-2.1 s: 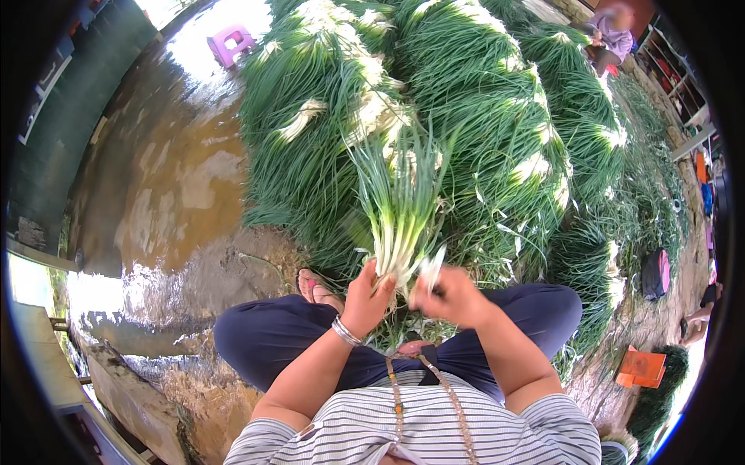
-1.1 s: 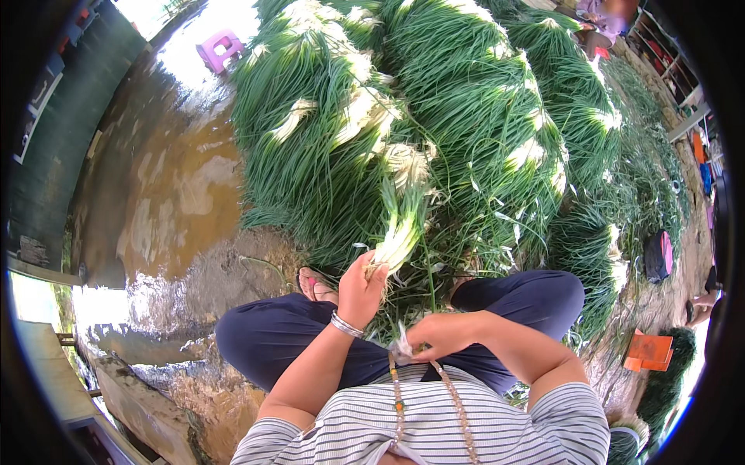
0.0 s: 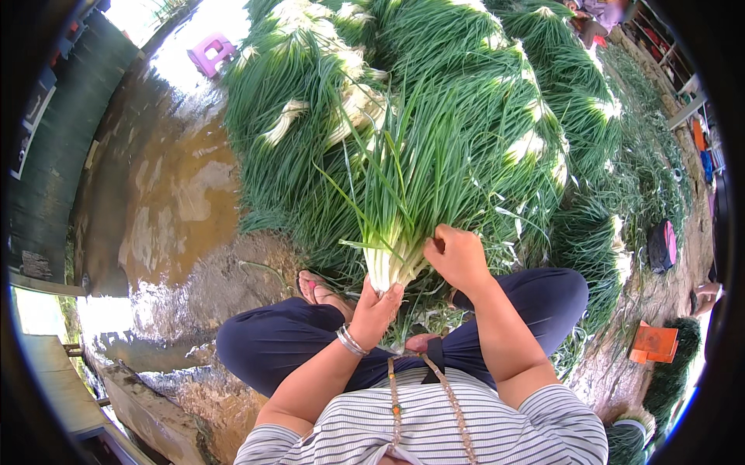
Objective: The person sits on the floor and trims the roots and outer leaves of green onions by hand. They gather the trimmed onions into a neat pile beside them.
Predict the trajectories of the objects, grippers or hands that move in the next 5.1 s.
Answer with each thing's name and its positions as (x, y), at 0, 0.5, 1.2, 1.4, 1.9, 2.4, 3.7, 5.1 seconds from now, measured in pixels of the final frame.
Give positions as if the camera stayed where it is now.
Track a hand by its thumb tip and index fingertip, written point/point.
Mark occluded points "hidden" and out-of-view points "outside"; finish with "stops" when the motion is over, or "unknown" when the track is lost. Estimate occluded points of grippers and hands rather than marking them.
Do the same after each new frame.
bunch of green onions: (402, 209) (400, 211) (390, 205) (393, 206) (389, 209) (394, 201) (391, 209) (421, 261)
left hand: (399, 284)/(394, 273) (393, 281)/(389, 269) (384, 270)/(381, 265) (382, 272)/(378, 265) (372, 269)/(378, 267) (371, 269)/(378, 271) (376, 267)/(374, 256) (378, 278)/(371, 252)
right hand: (425, 242)/(441, 244) (408, 274)/(415, 274) (446, 242)/(435, 228) (419, 247)/(417, 245) (385, 280)/(392, 273) (396, 243)/(395, 231) (386, 275)/(392, 258) (389, 307)/(401, 309)

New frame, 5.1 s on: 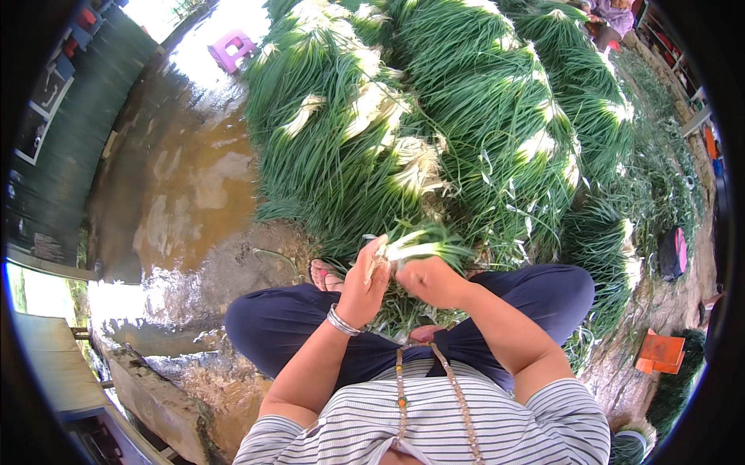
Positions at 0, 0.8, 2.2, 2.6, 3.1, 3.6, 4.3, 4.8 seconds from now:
bunch of green onions: (428, 245) (399, 216) (443, 219) (486, 206) (609, 240) hidden hidden hidden
bunch of green onions: hidden hidden hidden hidden hidden (384, 188) (385, 222) (353, 231)
small bunch of green onions: hidden hidden hidden hidden hidden hidden (397, 236) (418, 235)
left hand: (386, 260)/(380, 235) (380, 252)/(388, 256) (422, 292)/(409, 243) (423, 307)/(422, 258) (418, 308)/(423, 275) (418, 293)/(418, 267) (415, 287)/(417, 276) (381, 267)/(385, 269)
right hand: (395, 288)/(407, 292) (414, 241)/(405, 247) (448, 249)/(407, 231) (461, 235)/(457, 193) (593, 266)/(594, 251) (433, 194)/(416, 180) (434, 217)/(437, 223) (437, 282)/(439, 277)

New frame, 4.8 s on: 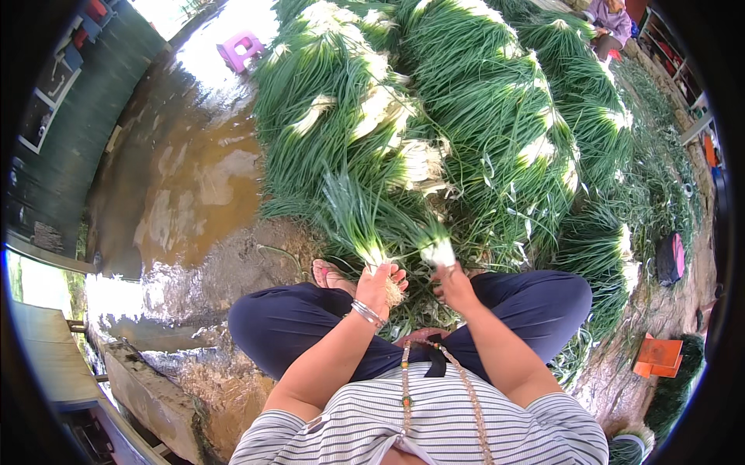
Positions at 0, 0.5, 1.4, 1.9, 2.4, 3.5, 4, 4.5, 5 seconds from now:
bunch of green onions: (359, 227) (384, 190) (422, 216) (423, 219) (415, 228) (401, 224) (381, 202) (411, 219) (395, 216)
small bunch of green onions: (421, 232) (395, 269) stops
left hand: (386, 262)/(389, 265) (365, 252)/(367, 249) (391, 246)/(378, 226) (385, 247)/(373, 226) (383, 259)/(370, 225) (406, 280)/(405, 274) (389, 267)/(383, 268) (397, 264)/(402, 261) (378, 247)/(384, 246)
right hand: (439, 278)/(441, 274) (376, 284)/(385, 273) (421, 281)/(418, 276) (413, 283)/(412, 272) (400, 315)/(407, 312) (410, 257)/(421, 252) (445, 305)/(449, 289) (408, 273)/(415, 253) (420, 275)/(420, 266)

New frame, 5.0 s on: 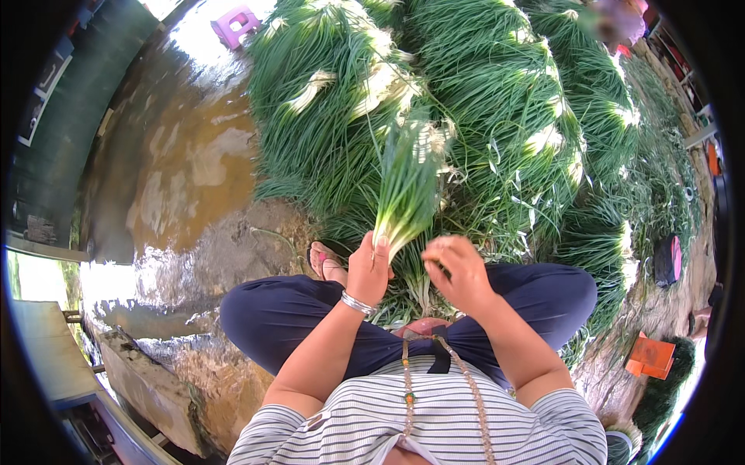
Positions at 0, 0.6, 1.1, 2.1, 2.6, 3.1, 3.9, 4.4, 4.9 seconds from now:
bunch of green onions: (402, 203) (398, 209) (407, 199) (426, 208) (389, 221) (435, 227) (426, 220) (428, 225) (423, 234)
left hand: (383, 237)/(388, 235) (385, 243)/(380, 228) (388, 245)/(397, 239) (389, 258)/(375, 254) (391, 244)/(396, 233) (424, 283)/(415, 246) (427, 288)/(417, 238) (425, 290)/(418, 235) (419, 269)/(405, 226)
right hand: (427, 268)/(427, 259) (426, 229)/(421, 218) (411, 245)/(405, 227) (435, 244)/(429, 237) (401, 312)/(406, 299) (468, 227)/(470, 216) (432, 237)/(435, 224) (442, 235)/(446, 228) (482, 223)/(490, 221)

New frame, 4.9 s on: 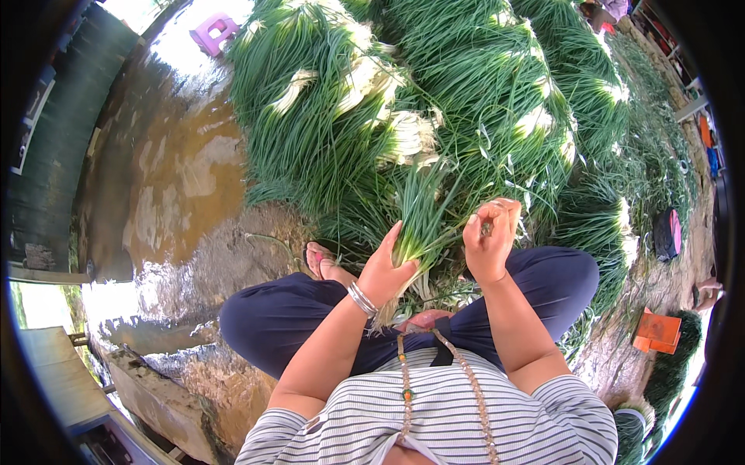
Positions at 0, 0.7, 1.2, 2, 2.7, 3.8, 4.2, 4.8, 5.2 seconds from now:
bunch of green onions: (417, 227) (443, 219) (628, 225) hidden hidden hidden hidden hidden hidden
small bunch of green onions: (403, 273) (403, 273) (403, 273) (405, 248) (392, 197) (385, 198) (419, 226) (405, 207) (420, 192)
left hand: (415, 263)/(398, 220) (430, 281)/(427, 244) (421, 285)/(431, 253) (377, 253)/(377, 241) (396, 249)/(396, 242) (395, 249)/(403, 247) (406, 260)/(417, 270) (402, 263)/(401, 257) (401, 263)/(397, 240)
right hand: (476, 211)/(484, 209) (450, 256)/(419, 249) (566, 208)/(574, 184) (417, 275)/(429, 259) (460, 212)/(453, 219) (437, 260)/(433, 272) (417, 268)/(425, 273) (411, 297)/(408, 293) (427, 242)/(432, 225)

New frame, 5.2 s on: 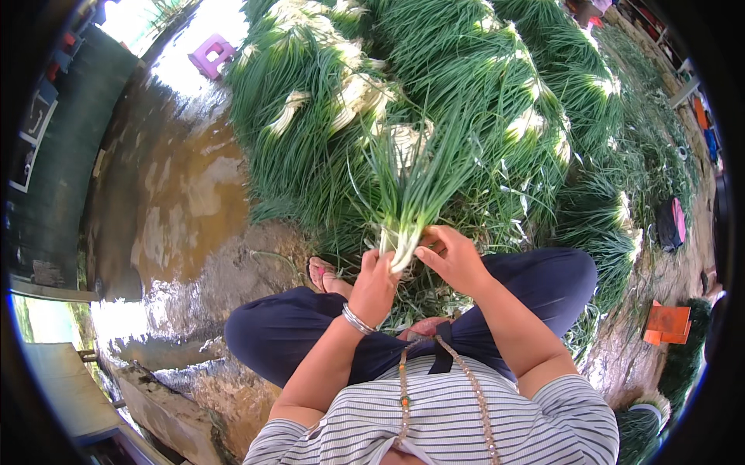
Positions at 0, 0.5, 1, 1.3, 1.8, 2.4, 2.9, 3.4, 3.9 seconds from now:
small bunch of green onions: (410, 203) (404, 220) (412, 215) (404, 211) (394, 214) (385, 228) (388, 220) (396, 234) (393, 254)
right hand: (418, 251)/(423, 235) (426, 242)/(429, 246) (423, 263)/(421, 251) (435, 239)/(432, 223) (421, 244)/(407, 239) (423, 260)/(420, 245) (418, 253)/(408, 238) (424, 251)/(413, 239) (418, 257)/(409, 245)

